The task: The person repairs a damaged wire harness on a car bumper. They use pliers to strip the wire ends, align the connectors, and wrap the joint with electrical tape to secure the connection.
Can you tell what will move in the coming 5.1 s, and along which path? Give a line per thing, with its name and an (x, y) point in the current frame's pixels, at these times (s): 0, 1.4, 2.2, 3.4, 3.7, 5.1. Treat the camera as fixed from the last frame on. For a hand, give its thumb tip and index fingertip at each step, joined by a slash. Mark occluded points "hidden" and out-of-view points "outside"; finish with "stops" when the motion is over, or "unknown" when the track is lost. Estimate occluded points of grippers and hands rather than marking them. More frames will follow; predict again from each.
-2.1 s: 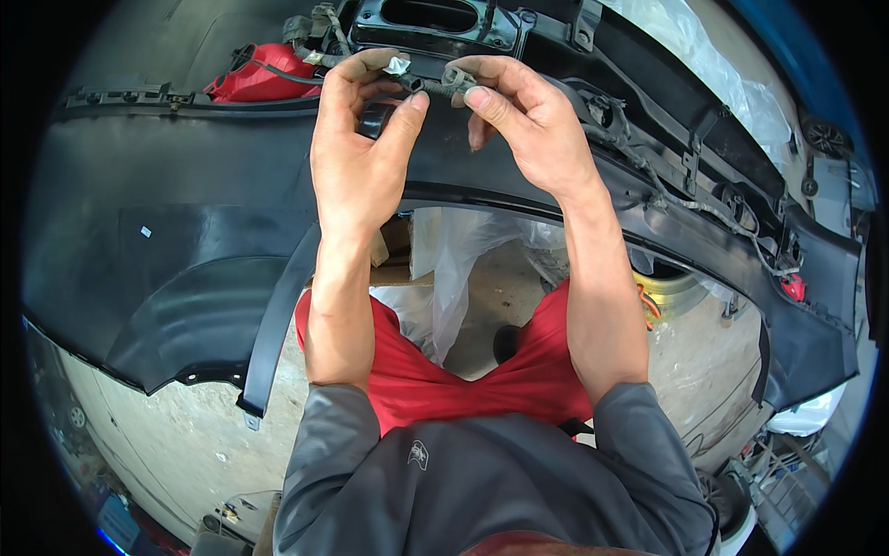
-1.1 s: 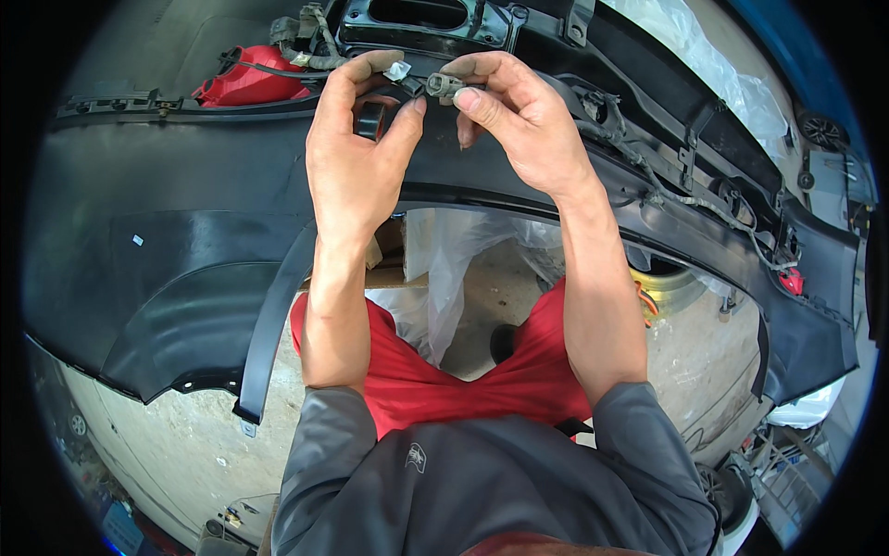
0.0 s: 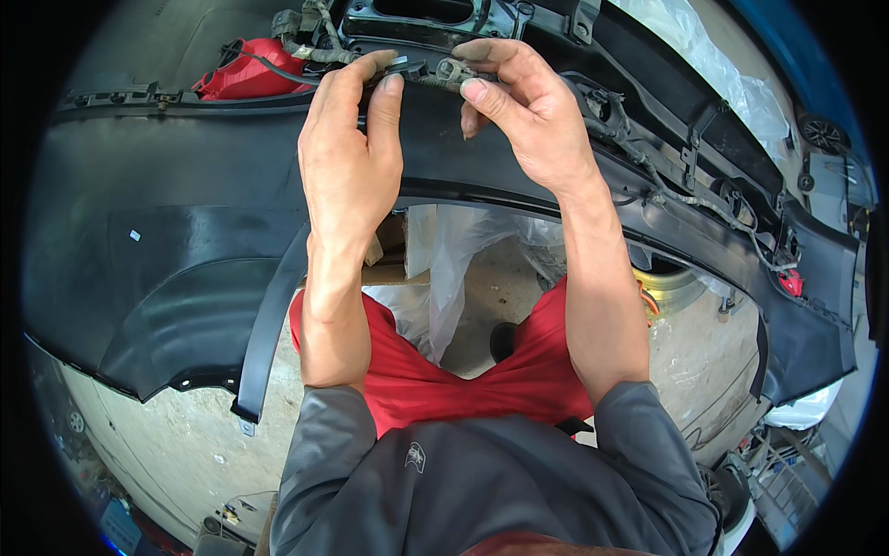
grey wire harness with connector: (453, 72) (433, 71) (440, 76) (458, 94) (461, 93) (473, 92)
black plug with white clip: (406, 68) (399, 71) (396, 73) (438, 97) (439, 96) (456, 96)
roll of black electrical tape: hidden hidden (368, 128) (394, 133) (395, 131) hidden
left hand: (394, 79)/(386, 55) (392, 79)/(377, 60) (399, 88)/(377, 60) (440, 108)/(431, 87) (439, 108)/(433, 85) (462, 106)/(454, 85)
right hand: (464, 88)/(455, 58) (448, 89)/(443, 63) (444, 100)/(455, 60) (484, 103)/(492, 92) (482, 105)/(489, 89) (496, 92)/(481, 75)

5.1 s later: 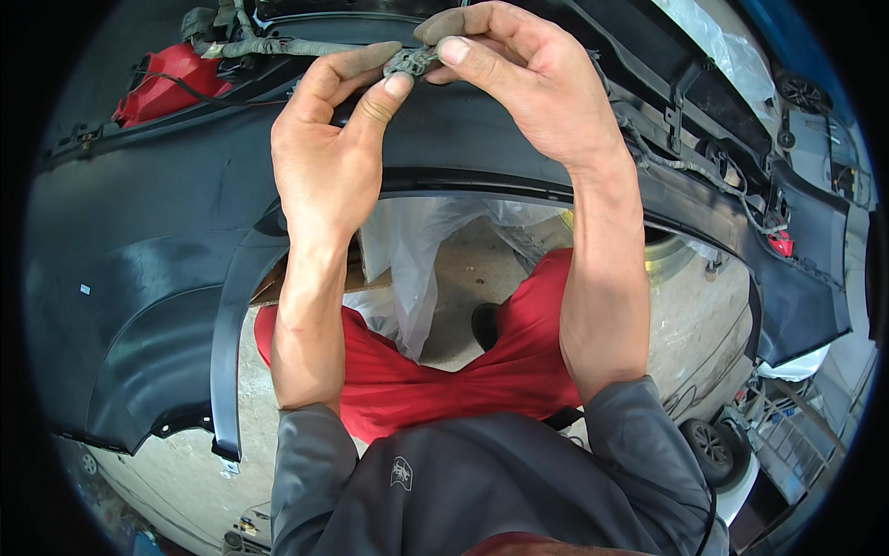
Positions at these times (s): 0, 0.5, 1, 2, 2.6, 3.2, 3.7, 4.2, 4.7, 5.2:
grey wire harness with connector: (414, 60) (408, 56) (402, 65) (428, 48) (431, 55) (451, 54) (421, 66) (425, 74) (393, 62) (365, 65)
roll of black electrical tape: hidden hidden hidden (404, 138) hidden hidden hidden (386, 154) (364, 144) (343, 146)
left hand: (403, 78)/(391, 54) (382, 57)/(396, 55) (381, 58)/(407, 70) (415, 66)/(434, 55) (432, 74)/(405, 62) (438, 86)/(414, 97) (414, 89)/(408, 116) (403, 86)/(412, 99) (376, 80)/(380, 85) (333, 67)/(354, 77)
right hand: (442, 56)/(423, 37) (441, 55)/(428, 31) (410, 84)/(409, 48) (440, 30)/(428, 35) (445, 43)/(446, 38) (479, 45)/(460, 38) (449, 56)/(432, 53) (448, 48)/(408, 50) (531, 34)/(516, 6) (629, 270)/(631, 257)

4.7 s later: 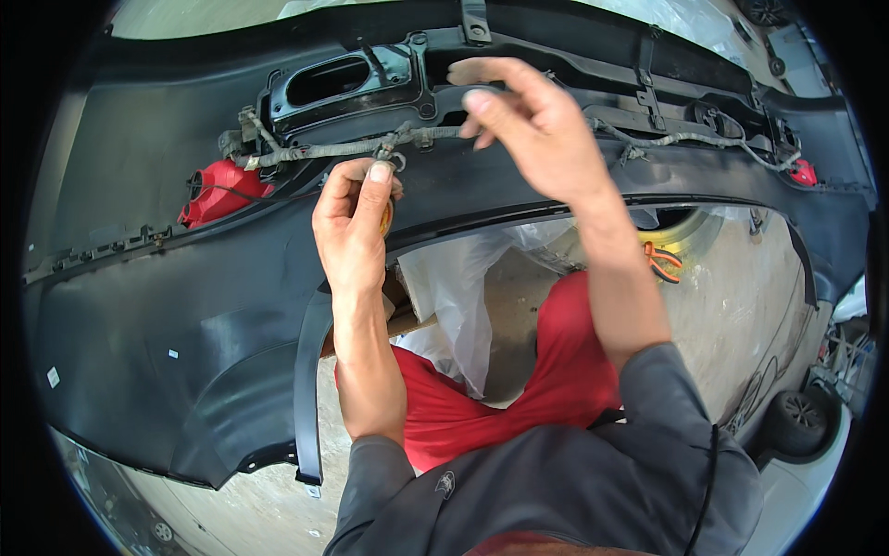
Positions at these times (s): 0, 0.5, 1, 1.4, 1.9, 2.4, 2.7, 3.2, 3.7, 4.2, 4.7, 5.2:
grey wire harness with connector: (388, 150) (370, 157) (373, 154) (360, 151) (359, 151) (369, 150) (372, 151) (371, 149) (369, 151) (374, 150) (377, 151) (381, 155)
roll of black electrical tape: (386, 215) (373, 221) (377, 223) (370, 218) (373, 215) (371, 215) (372, 216) (370, 217) (367, 218) (375, 216) hidden hidden
orange-handled cutting pliers: (658, 260) (656, 261) (655, 227) (414, 197) (421, 193) (419, 196) (420, 195) (422, 192) (421, 199) (422, 195) (418, 204) (423, 206)
left hand: (379, 167)/(385, 170) (347, 165)/(365, 168) (356, 164)/(362, 166) (354, 165)/(357, 159) (351, 159)/(354, 156) (354, 158)/(359, 157) (354, 161)/(363, 160) (356, 160)/(368, 157) (353, 164)/(360, 159) (360, 163)/(372, 139) (363, 165)/(377, 144) (367, 165)/(381, 142)
right hand: (469, 97)/(455, 76) (656, 256)/(657, 244) (631, 252)/(624, 227) (425, 251)/(421, 255) (451, 241)/(408, 227) (449, 248)/(410, 231) (453, 244)/(414, 236) (457, 243)/(415, 224) (453, 244)/(410, 230) (445, 232)/(411, 229) (445, 248)/(398, 246) (435, 218)/(403, 236)

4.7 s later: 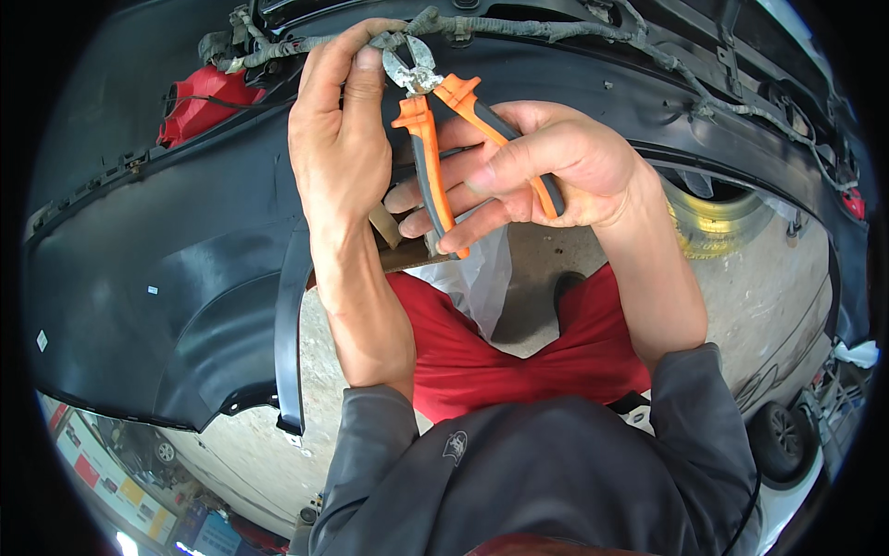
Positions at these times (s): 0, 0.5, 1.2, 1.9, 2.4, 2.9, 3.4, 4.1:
grey wire harness with connector: (390, 39) (395, 42) (402, 39) (406, 41) (401, 47) (410, 41) (411, 41) (423, 43)
orange-handled cutting pliers: (438, 106) (444, 108) (452, 109) (458, 105) (449, 118) (459, 113) stops
left hand: (370, 55)/(392, 30) (374, 54)/(396, 26) (386, 52)/(402, 25) (386, 54)/(401, 28) (381, 58)/(401, 30) (391, 56)/(404, 29) (391, 57)/(403, 27) (399, 60)/(417, 28)
right hand: (470, 170)/(406, 160) (461, 127)/(414, 148) (461, 122)/(423, 149) (476, 102)/(416, 136) (463, 114)/(427, 157) (450, 112)/(445, 164) (456, 118)/(425, 153) (468, 114)/(426, 153)

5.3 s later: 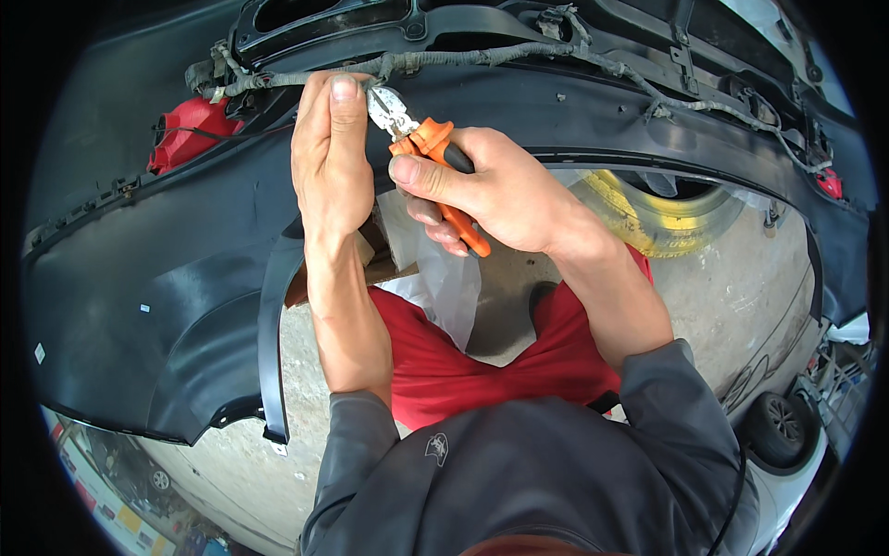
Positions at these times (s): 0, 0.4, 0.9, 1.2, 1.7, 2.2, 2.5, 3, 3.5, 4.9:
grey wire harness with connector: (375, 78) (362, 83) (406, 85) (406, 93) (396, 90) (410, 72) (407, 73) (405, 76) (404, 78) (393, 76)
roll of black electrical tape: hidden (364, 144) (370, 146) (374, 148) (380, 150) (407, 151) hidden hidden hidden hidden
orange-handled cutting pliers: (421, 145) (469, 85) (479, 55) (465, 51) (477, 72) (501, 87) (486, 90) (477, 94) (471, 111) (450, 127)
left hand: (340, 79)/(367, 87) (325, 75)/(369, 87) (391, 89)/(393, 93) (390, 87)/(387, 95) (361, 78)/(387, 78) (411, 85)/(410, 77) (415, 91)/(399, 80) (414, 99)/(391, 79) (411, 100)/(392, 81) (389, 84)/(384, 83)
right hand: (384, 171)/(412, 197) (434, 112)/(423, 113) (413, 100)/(429, 61) (404, 99)/(419, 65) (443, 89)/(457, 71) (539, 113)/(525, 43) (532, 115)/(509, 38) (519, 119)/(503, 43) (484, 140)/(493, 86) (450, 157)/(469, 121)

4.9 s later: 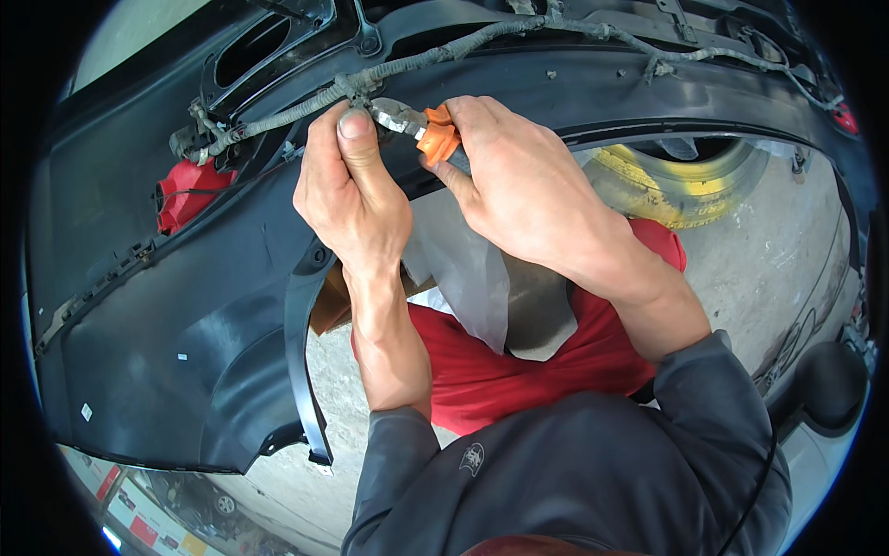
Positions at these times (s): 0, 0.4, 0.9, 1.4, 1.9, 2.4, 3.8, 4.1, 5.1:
grey wire harness with connector: (360, 97) (364, 100) (363, 97) (360, 99) (353, 100) (343, 106) (328, 113) (330, 113) (330, 104)
orange-handled cutting pliers: (436, 133) (441, 138) (439, 142) (441, 123) (437, 108) (427, 107) (407, 132) (414, 134) (409, 142)
left hand: (355, 108)/(355, 105) (351, 110)/(361, 107) (345, 110)/(361, 118) (335, 114)/(351, 104) (369, 123)/(346, 105) (359, 129)/(340, 113) (331, 142)/(315, 117) (324, 139)/(319, 127) (317, 118)/(326, 104)
right hand: (442, 164)/(456, 123) (439, 171)/(455, 132) (442, 178)/(441, 133) (450, 156)/(446, 83) (477, 131)/(455, 42) (470, 120)/(434, 34) (436, 144)/(422, 98) (432, 150)/(420, 108) (379, 188)/(402, 179)

